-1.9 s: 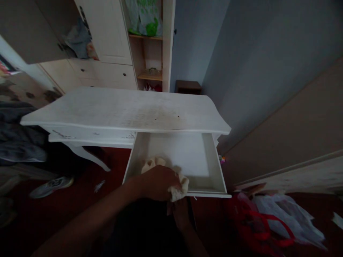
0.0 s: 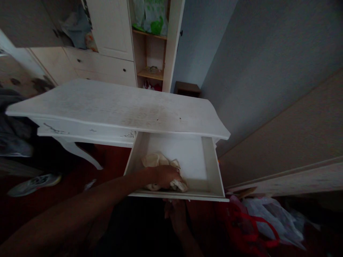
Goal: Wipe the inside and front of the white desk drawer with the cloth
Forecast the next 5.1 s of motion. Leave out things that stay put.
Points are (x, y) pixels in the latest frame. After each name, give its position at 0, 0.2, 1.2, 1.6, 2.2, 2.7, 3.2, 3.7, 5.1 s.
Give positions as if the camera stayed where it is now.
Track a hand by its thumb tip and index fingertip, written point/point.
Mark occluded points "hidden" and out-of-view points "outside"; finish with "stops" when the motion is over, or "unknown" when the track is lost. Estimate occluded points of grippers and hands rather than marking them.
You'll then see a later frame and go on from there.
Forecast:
cream cloth: (163, 172) (166, 167) (180, 146) (162, 74) (158, 111) (153, 109) (153, 110) (152, 110) (145, 123)
white desk drawer: (175, 166) (174, 166) (172, 166) (174, 167) (176, 167) (176, 162) (177, 152) (177, 144) (176, 141)

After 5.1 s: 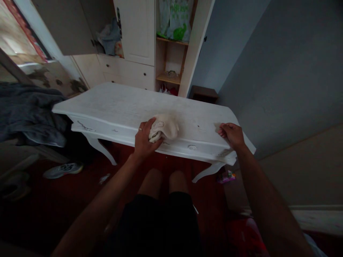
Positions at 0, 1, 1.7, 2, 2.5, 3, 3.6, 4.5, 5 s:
cream cloth: (164, 128) (189, 155) (220, 159) (220, 158) (181, 153) (166, 150) (188, 157) (185, 113) (184, 118)
left hand: (162, 139)/(155, 118) (191, 157)/(183, 145) (220, 163)/(221, 156) (224, 163)/(228, 158) (175, 152)/(173, 148) (162, 150)/(158, 148) (182, 155)/(178, 152) (191, 106)/(187, 101) (169, 105)/(169, 113)

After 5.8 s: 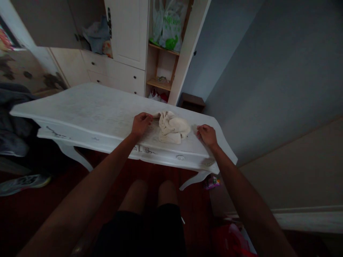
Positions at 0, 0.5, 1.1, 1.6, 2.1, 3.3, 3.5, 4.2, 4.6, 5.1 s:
cream cloth: (173, 127) (174, 127) (178, 124) (178, 126) (180, 126) (178, 126) (179, 127) (169, 121) (179, 136) (209, 186)
white desk drawer: (180, 158) (180, 158) (180, 158) (181, 159) (181, 165) (180, 196) stops
left hand: (151, 117)/(153, 118) (150, 116)/(151, 117) (171, 162)/(172, 164) (180, 156)/(183, 161) (181, 171)/(183, 178) (176, 239)/(177, 247) (177, 240)/(177, 247) (174, 236)/(174, 232) (172, 237)/(172, 232) (176, 244)/(177, 245)
right hand: (199, 127)/(197, 131) (180, 132)/(181, 125) (191, 124)/(192, 122) (188, 128)/(189, 125) (192, 129)/(192, 125) (191, 129)/(195, 120) (194, 130)/(197, 120) (172, 132)/(177, 120) (192, 142)/(190, 133) (215, 183)/(214, 169)

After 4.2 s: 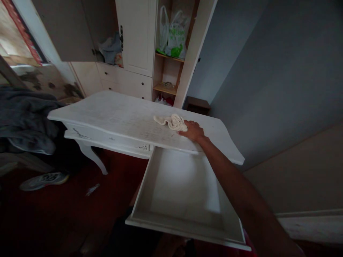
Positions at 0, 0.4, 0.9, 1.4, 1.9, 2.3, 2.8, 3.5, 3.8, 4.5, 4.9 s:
cream cloth: (176, 123) (186, 136) (216, 182) (195, 166) (169, 161) (160, 193) (168, 199) (206, 213) (208, 182) (181, 170) (159, 168)
left hand: (182, 230)/(182, 227) (180, 230)/(181, 227) (185, 236)/(186, 238) (185, 235)/(186, 237) (186, 237)/(187, 236) (186, 236)/(186, 237) (187, 235)/(187, 237) (185, 234)/(185, 236) stops
right hand: (179, 133)/(184, 122) (198, 141)/(196, 133) (221, 180)/(221, 167) (185, 165)/(194, 158) (153, 164)/(159, 149) (154, 206)/(149, 193) (165, 213)/(153, 212) (211, 215)/(200, 208) (209, 178)/(204, 165) (179, 160)/(181, 154) (159, 156)/(160, 149)

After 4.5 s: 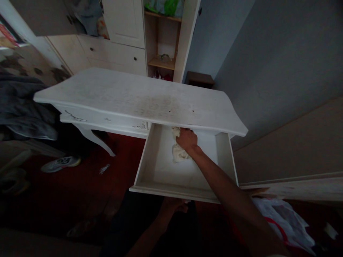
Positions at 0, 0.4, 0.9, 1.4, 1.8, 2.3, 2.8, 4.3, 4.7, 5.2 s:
cream cloth: (181, 146) (158, 145) (151, 148) (147, 180) (175, 185) (214, 183) (210, 148) (158, 140) (179, 138) (201, 138)
right hand: (179, 136)/(181, 131) (157, 134)/(158, 127) (149, 150)/(148, 129) (154, 189)/(134, 187) (183, 196)/(162, 191) (225, 191)/(205, 185) (212, 149)/(202, 144) (160, 129)/(165, 123) (189, 129)/(192, 129) (214, 132)/(217, 129)

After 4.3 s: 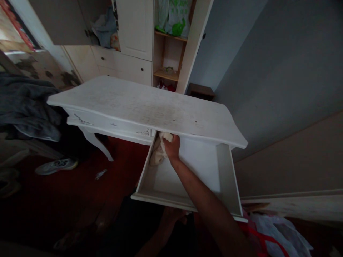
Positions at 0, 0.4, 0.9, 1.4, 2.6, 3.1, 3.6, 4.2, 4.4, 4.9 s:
cream cloth: (161, 148) (181, 147) (202, 148) (161, 144) (187, 194) (213, 200) (211, 174) (208, 145) (212, 117) (199, 120)
left hand: (185, 209)/(186, 210) (184, 208)/(187, 212) (185, 208)/(187, 213) (185, 211)/(187, 212) (186, 211)/(185, 217) (185, 210)/(186, 219) (185, 210)/(186, 214) (185, 209)/(187, 213) stops
right hand: (164, 137)/(168, 132) (192, 138)/(194, 139) (215, 143)/(218, 140) (164, 135)/(165, 134) (189, 198)/(179, 195) (215, 199)/(207, 197) (212, 166)/(203, 159) (209, 147)/(207, 133) (214, 118)/(218, 100) (199, 126)/(201, 111)

